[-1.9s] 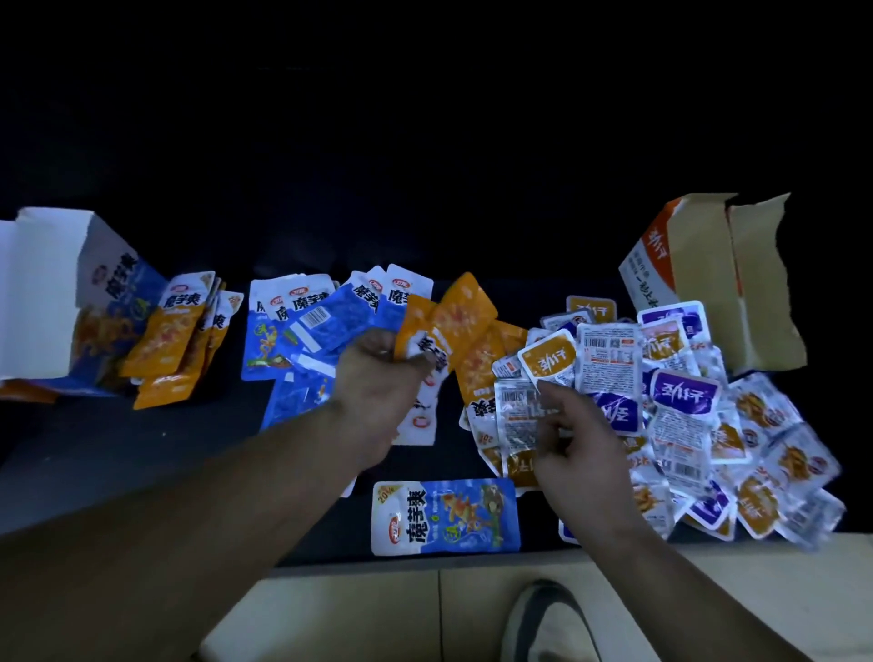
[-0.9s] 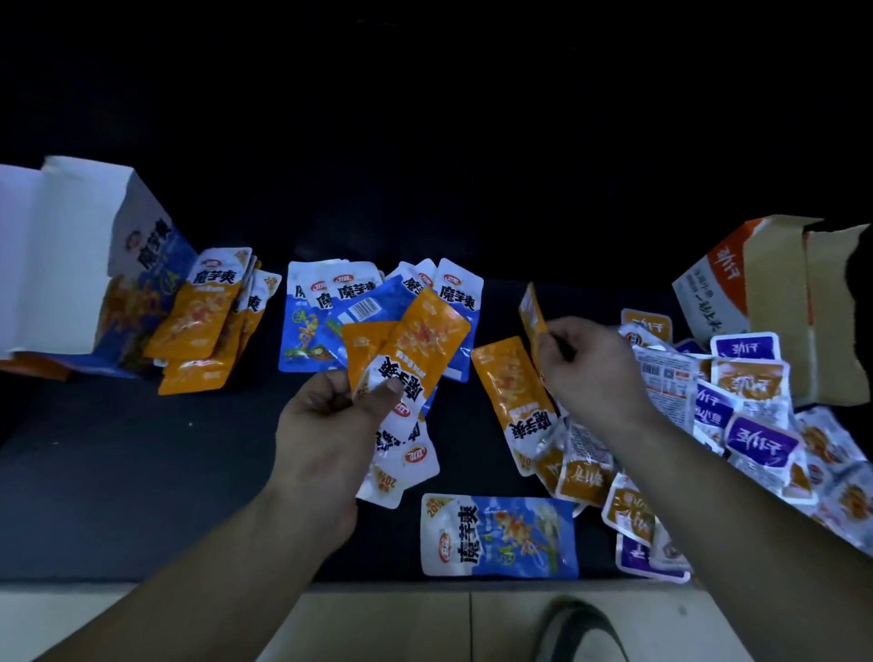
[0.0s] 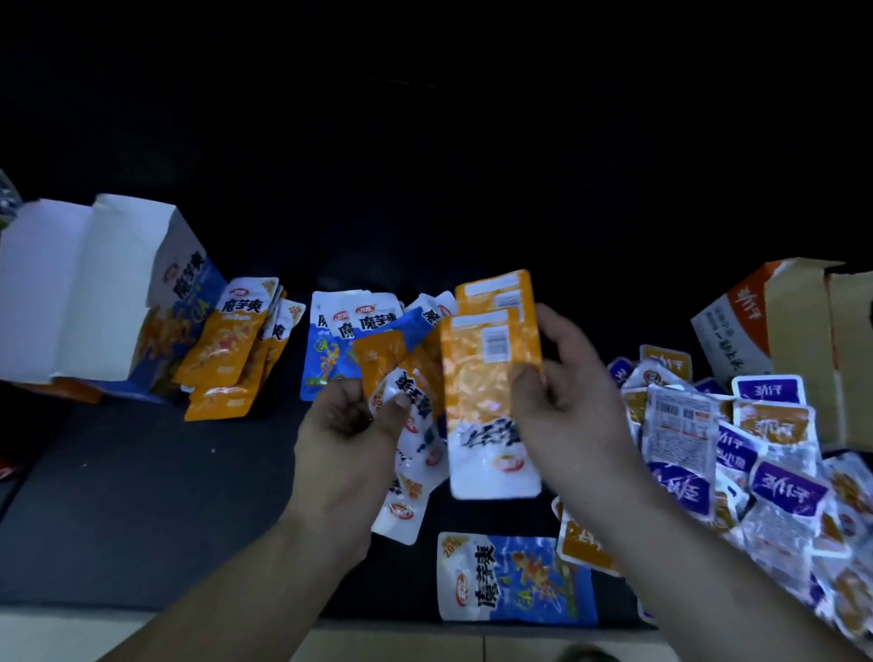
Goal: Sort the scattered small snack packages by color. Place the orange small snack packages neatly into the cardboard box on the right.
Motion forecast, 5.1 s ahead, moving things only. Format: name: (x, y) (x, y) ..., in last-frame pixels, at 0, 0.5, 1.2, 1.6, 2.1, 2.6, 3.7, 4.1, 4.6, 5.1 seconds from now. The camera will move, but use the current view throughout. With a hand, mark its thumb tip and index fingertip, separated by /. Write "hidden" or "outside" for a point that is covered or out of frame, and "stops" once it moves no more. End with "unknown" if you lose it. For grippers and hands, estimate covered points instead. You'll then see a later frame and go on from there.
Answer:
bunch of long orange snack packets: (406, 416) (264, 477) (141, 545) (141, 545) (141, 545) (141, 545) hidden hidden hidden hidden
long orange snack packet: (488, 404) (285, 448) (159, 484) stops
long orange snack packet: (498, 307) (300, 353) (243, 400) (217, 423) stops
blue snack packet: (516, 579) (516, 579) (516, 579) (524, 587) (536, 539) (383, 470) (359, 458) stops
pile of small orange and purple snack packets: (737, 478) (737, 478) (737, 478) (737, 478) (737, 498) (746, 512) (736, 498) (714, 490) (749, 493) (728, 496)
left hand: (406, 399)/(396, 400) (217, 433)/(249, 416) (278, 479)/(276, 435) (482, 595)/(478, 516) (514, 553)/(484, 531) (370, 427)/(349, 401) (693, 530)/(668, 398) (737, 527)/(669, 410) (528, 414)/(528, 358) (463, 424)/(475, 368)
right hand: (518, 368)/(522, 309) (292, 402)/(302, 352) (315, 504)/(298, 503) (598, 555)/(565, 529) (608, 516)/(609, 478) (404, 506)/(408, 494) (723, 551)/(765, 481) (778, 535)/(812, 491) (554, 491)/(557, 421) (467, 433)/(474, 380)

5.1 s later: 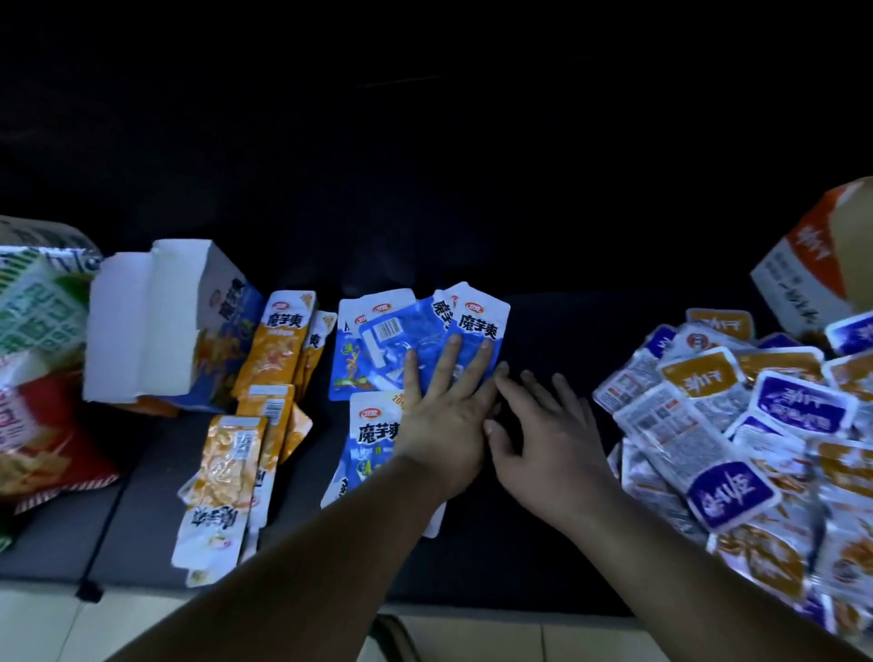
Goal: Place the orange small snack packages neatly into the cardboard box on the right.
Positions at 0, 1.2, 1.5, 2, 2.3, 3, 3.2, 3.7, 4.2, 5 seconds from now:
small purple snack packet: (696, 457) (682, 448) (601, 340) (561, 364) (555, 347) (556, 324) stops
small orange snack packet: hidden (717, 392) (707, 392) (691, 396) (698, 405) (608, 345) (625, 300) (623, 323) stops
small orange snack packet: hidden (870, 524) (870, 524) (870, 524) (870, 524) (870, 524) (870, 524) (870, 524) (814, 534) outside
left hand: (491, 411)/(498, 354) (661, 434)/(638, 397) (577, 314)/(588, 312) (550, 430)/(578, 391) (576, 418)/(594, 371) (604, 345)/(616, 354) (638, 332)/(635, 324) (614, 404)/(603, 372) (708, 562)/(690, 484) outside
right hand: (490, 417)/(496, 364) (757, 454)/(737, 401) (725, 399)/(718, 362) (685, 409)/(685, 336) (702, 402)/(692, 352) (702, 334)/(700, 280) (704, 371)/(687, 346) (695, 402)/(695, 383) (791, 569)/(825, 609) outside

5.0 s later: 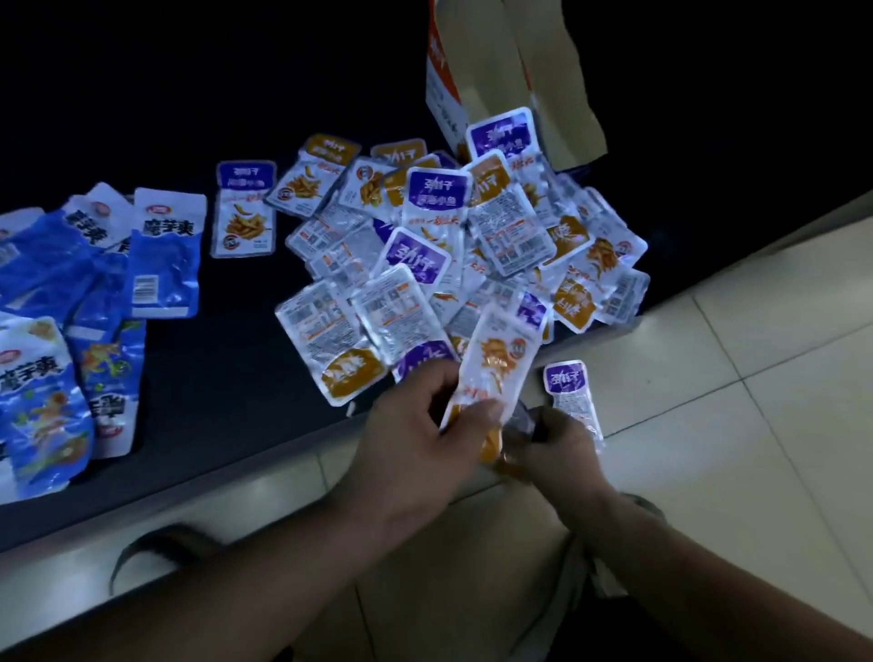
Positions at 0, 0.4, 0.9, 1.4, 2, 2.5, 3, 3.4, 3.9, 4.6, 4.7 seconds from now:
small orange snack packet: (491, 378) (568, 397) (572, 335) (282, 251) (262, 152) (260, 130) (303, 151) (316, 146) (331, 136) stops
small orange snack packet: (516, 440) (575, 414) (597, 351) (322, 271) (282, 165) (239, 139) (268, 164) (269, 158) (279, 166) hidden hidden
small purple snack packet: (573, 403) (588, 382) (619, 371) (341, 229) (338, 133) (195, 193) (230, 220) (226, 198) (234, 203) stops
small orange snack packet: (330, 341) (330, 341) (330, 341) (330, 341) (330, 341) (330, 341) (330, 341) (330, 341) (335, 352) (291, 194) (309, 168)
small purple snack packet: (404, 325) (404, 325) (404, 325) (404, 325) (404, 325) (404, 325) (404, 325) (404, 325) (385, 321) (369, 321) (369, 321)
left hand: (494, 402)/(494, 388) (540, 410)/(543, 399) (524, 357)/(530, 371) (271, 269)/(276, 270) (257, 177)/(250, 182) (212, 241)/(189, 203) (247, 283)/(247, 252) (223, 273)/(239, 228) (329, 356)/(310, 316) (243, 248)/(259, 209) (248, 251)/(252, 202)
right hand: (516, 433)/(527, 434) (563, 412)/(588, 399) (567, 365)/(570, 370) (362, 248)/(361, 246) (363, 152)/(366, 153) (244, 193)/(226, 182) (277, 222)/(267, 199) (308, 214)/(276, 186) (391, 342)/(376, 294) (294, 182)/(291, 152) (300, 162)/(296, 134)

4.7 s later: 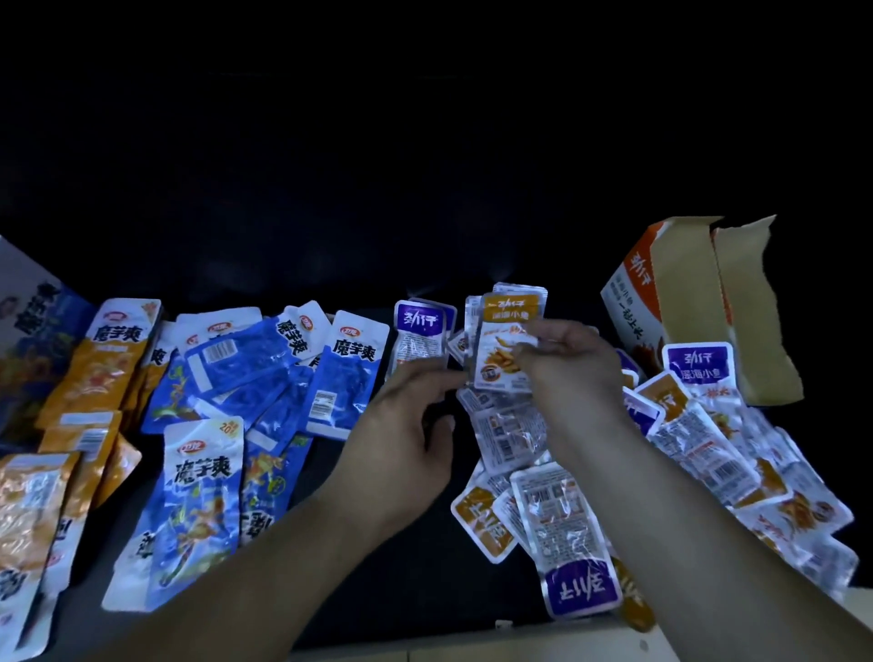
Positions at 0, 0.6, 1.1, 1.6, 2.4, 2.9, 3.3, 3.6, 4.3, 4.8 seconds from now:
small purple snack packet: (565, 539) (576, 539) (563, 506) (522, 456) (387, 509) (401, 514) stops
small purple snack packet: (616, 420) (616, 420) (613, 427) (610, 467) (391, 437) (405, 440) (421, 450) stops
small orange snack packet: hidden hidden hidden (597, 417) (597, 417) (597, 417) (597, 417) (608, 425) (559, 458) (562, 516)
small orange snack packet: (697, 437) (697, 437) (697, 437) (697, 437) (697, 437) (697, 437) (697, 437) (649, 421) (603, 401) (553, 581)
left hand: (445, 416)/(466, 373) (573, 557)/(541, 457) (521, 481)/(512, 468) (502, 418)/(488, 439) (375, 436)/(374, 444) (380, 478)/(382, 430) (484, 478)/(487, 452) (605, 441)/(557, 414) (530, 462)/(533, 451) (559, 467)/(547, 415)
right hand: (513, 346)/(518, 323) (610, 469)/(600, 447) (624, 452)/(646, 404) (615, 436)/(621, 422) (449, 422)/(436, 390) (422, 475)/(414, 426) (550, 460)/(554, 439) (631, 469)/(662, 413) (594, 434)/(629, 386) (589, 414)/(597, 395)

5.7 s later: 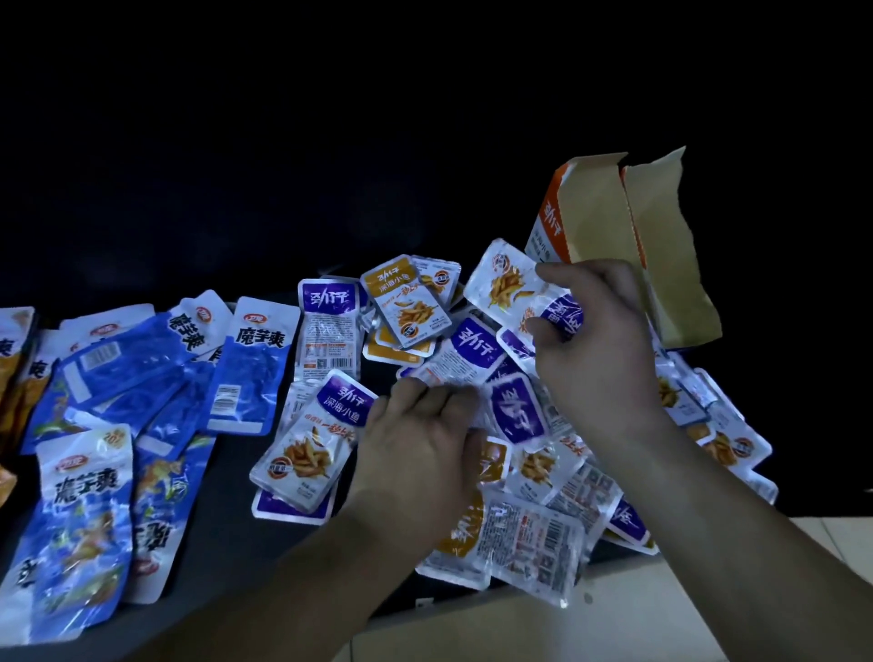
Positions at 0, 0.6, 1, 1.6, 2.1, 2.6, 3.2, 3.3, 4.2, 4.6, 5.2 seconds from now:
pile of small orange and purple snack packets: (573, 450) (573, 450) (573, 450) (573, 450) (573, 450) (573, 450) (573, 450) (573, 450) (592, 436) stops
small orange snack packet: (507, 539) (507, 539) (507, 539) (507, 539) (507, 539) (507, 539) (507, 539) (507, 539) (507, 539) (507, 539) (467, 521)
small purple snack packet: (522, 293) (547, 366) (561, 339) (478, 349) (328, 364) (316, 349) (324, 346) stops
small purple snack packet: (529, 437) (558, 467) (564, 445) (461, 475) (303, 485) (305, 443) (291, 443) stops
small purple snack packet: hidden hidden hidden hidden (507, 411) (507, 411) (507, 411) (496, 407) (493, 384) (436, 385) (436, 385)
small orange snack packet: hidden hidden hidden hidden (501, 459) (501, 459) (501, 459) (501, 459) (501, 459) (501, 459) (479, 451)
left hand: (483, 436)/(478, 398) (500, 426)/(473, 360) (522, 386)/(506, 378) (416, 386)/(435, 363) (279, 376)/(286, 365) (285, 416)/(289, 382) (360, 425)/(365, 377) (415, 449)/(416, 394) (497, 402)/(479, 384) (471, 470)/(431, 402) (423, 494)/(396, 497)
right hand: (537, 318)/(543, 269) (555, 388)/(579, 340) (566, 371)/(597, 326) (472, 371)/(488, 331) (331, 396)/(344, 356) (324, 381)/(334, 347) (381, 430)/(367, 409) (443, 451)/(431, 429) (531, 440)/(561, 385) (507, 451)/(546, 378) (475, 498)/(527, 389)

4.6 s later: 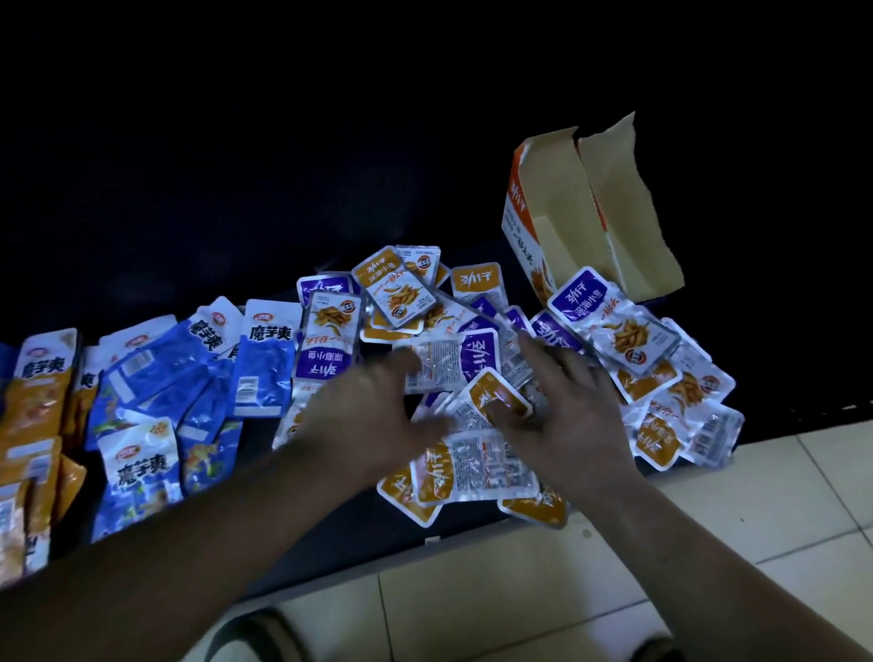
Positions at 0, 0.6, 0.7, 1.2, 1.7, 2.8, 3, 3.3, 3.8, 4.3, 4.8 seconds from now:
pile of small orange and purple snack packets: (559, 389) (553, 386) (553, 386) (553, 386) (553, 386) (553, 386) (553, 386) (553, 386) (553, 386) (568, 385) (582, 394)
small orange snack packet: (473, 467) (461, 470) (453, 449) (470, 386) (504, 396) (407, 393) (412, 391) (474, 400) (431, 422) (344, 408) (376, 316)
small purple snack packet: (447, 362) (447, 362) (447, 362) (447, 362) (428, 381) (266, 420) (204, 403) stops
small orange snack packet: hidden hidden hidden (439, 466) (439, 466) (439, 466) (417, 464) (413, 425) (426, 429) (342, 417) (363, 317)
small orange snack packet: (484, 405) (462, 409) (459, 397) (439, 334) (476, 346) (352, 365) (352, 361) (415, 376) (396, 369) (290, 365) (340, 279)
left hand: (457, 425)/(420, 373) (419, 450)/(395, 454) (401, 436)/(379, 445) (415, 408)/(404, 370) (441, 431)/(435, 381) (281, 416)/(267, 389) (345, 422)/(339, 385) (366, 409)/(354, 370) (412, 444)/(411, 393) (333, 408)/(311, 373) (367, 317)/(343, 288)
right hand: (489, 407)/(522, 342) (462, 448)/(504, 353) (464, 433)/(505, 353) (471, 386)/(471, 385) (477, 417)/(487, 374) (393, 407)/(379, 374) (406, 404)/(408, 349) (468, 410)/(489, 312) (434, 445)/(446, 343) (404, 408)/(413, 346) (459, 415)/(461, 390)

